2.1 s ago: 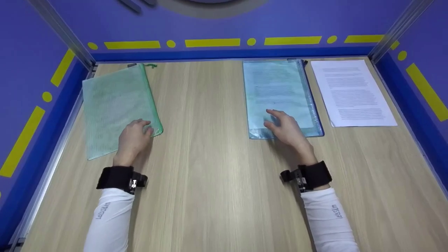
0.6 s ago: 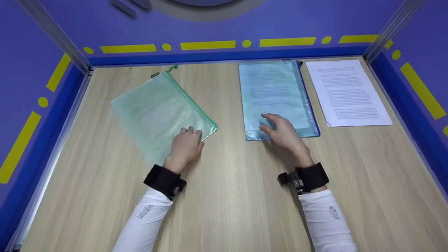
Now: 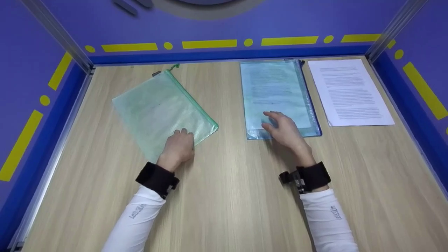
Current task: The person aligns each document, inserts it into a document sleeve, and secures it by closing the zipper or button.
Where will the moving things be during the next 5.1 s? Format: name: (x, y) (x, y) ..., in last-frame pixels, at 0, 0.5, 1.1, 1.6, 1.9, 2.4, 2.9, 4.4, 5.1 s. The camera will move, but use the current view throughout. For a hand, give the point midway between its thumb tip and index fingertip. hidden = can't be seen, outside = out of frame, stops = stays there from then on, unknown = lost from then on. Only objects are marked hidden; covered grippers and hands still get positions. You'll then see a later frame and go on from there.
green mesh zipper sleeve: (162, 114) (163, 113) (174, 115) (190, 116) (199, 118) (203, 119) (216, 124) (222, 138) (221, 131)
left hand: (192, 147) (191, 146) (206, 135) (229, 133) (240, 139) (248, 145) (233, 136) (181, 111) (179, 112)
right hand: (265, 121) (264, 122) (257, 124) (250, 120) (249, 120) (251, 126) (259, 121) (264, 119) (277, 110)

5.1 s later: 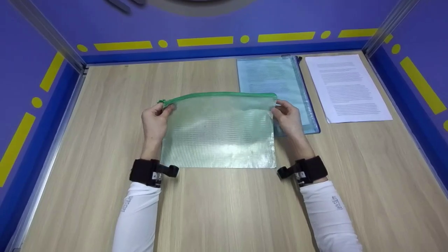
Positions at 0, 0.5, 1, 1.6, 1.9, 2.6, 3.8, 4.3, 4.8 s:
green mesh zipper sleeve: (219, 130) (219, 121) (226, 122) (231, 123) stops
left hand: (176, 112) (179, 103) (199, 111) (213, 118) (213, 121) (213, 121) (213, 118) (214, 119) (217, 119)
right hand: (275, 108) (271, 108) (263, 110) (242, 118) (229, 121) (215, 126) (216, 131) (227, 121) (236, 109)

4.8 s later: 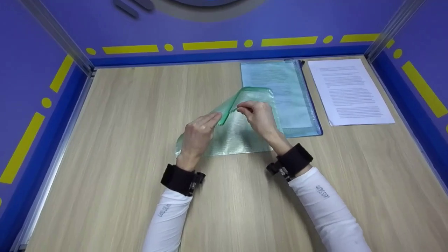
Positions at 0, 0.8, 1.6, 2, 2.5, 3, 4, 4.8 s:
green mesh zipper sleeve: (234, 124) (237, 127) (241, 131) (238, 133) (234, 135) (230, 136) stops
left hand: (221, 120) (215, 118) (204, 115) (197, 114) (191, 113) (186, 113) (190, 113) (175, 109)
right hand: (240, 110) (255, 102) (274, 99) (284, 99) (297, 100) (300, 105) (263, 117) (264, 112)

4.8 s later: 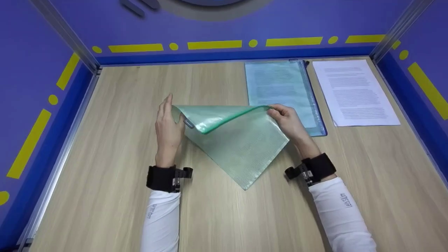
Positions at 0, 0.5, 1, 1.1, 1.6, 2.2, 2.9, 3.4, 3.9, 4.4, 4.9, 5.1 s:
green mesh zipper sleeve: (232, 137) (226, 126) (221, 122) (219, 119) (209, 122) (202, 124) (203, 125) (202, 123) (205, 115) (205, 117) (197, 112) (196, 113)
left hand: (180, 108) (187, 117) (209, 128) (208, 126) (189, 125) (172, 126) (186, 142) (190, 144) (190, 145) (190, 144) (184, 141) (184, 141)
right hand: (268, 112) (275, 107) (268, 109) (265, 111) (247, 123) (240, 129) (229, 139) (222, 129) (233, 110) (243, 118) (258, 121) (273, 115)

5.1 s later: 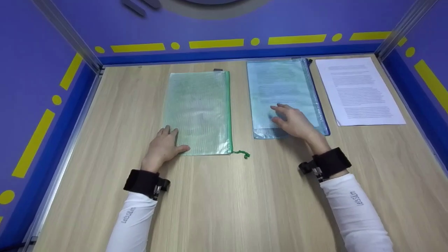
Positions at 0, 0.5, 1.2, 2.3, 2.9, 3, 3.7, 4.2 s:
right hand: (275, 115) (332, 103) (345, 114) (354, 112) (342, 117) (342, 117) (355, 111) (359, 105)

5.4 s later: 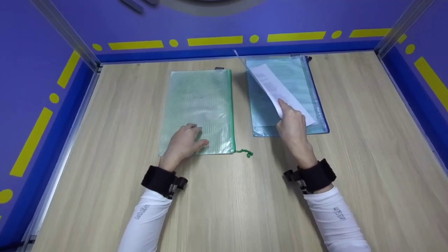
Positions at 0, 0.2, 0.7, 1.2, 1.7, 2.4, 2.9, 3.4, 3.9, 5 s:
white printed document: (277, 92) (269, 95) (257, 99) (247, 103) (241, 107) (236, 103) (246, 105) (250, 106) (267, 98) hidden
left hand: (207, 137) (219, 129) (235, 115) (242, 116) (232, 117) (219, 118) (226, 118) (229, 119) (230, 119) unknown
right hand: (285, 112) (277, 116) (265, 124) (254, 131) (248, 144) (275, 110) (274, 105) (273, 114) (290, 110) unknown

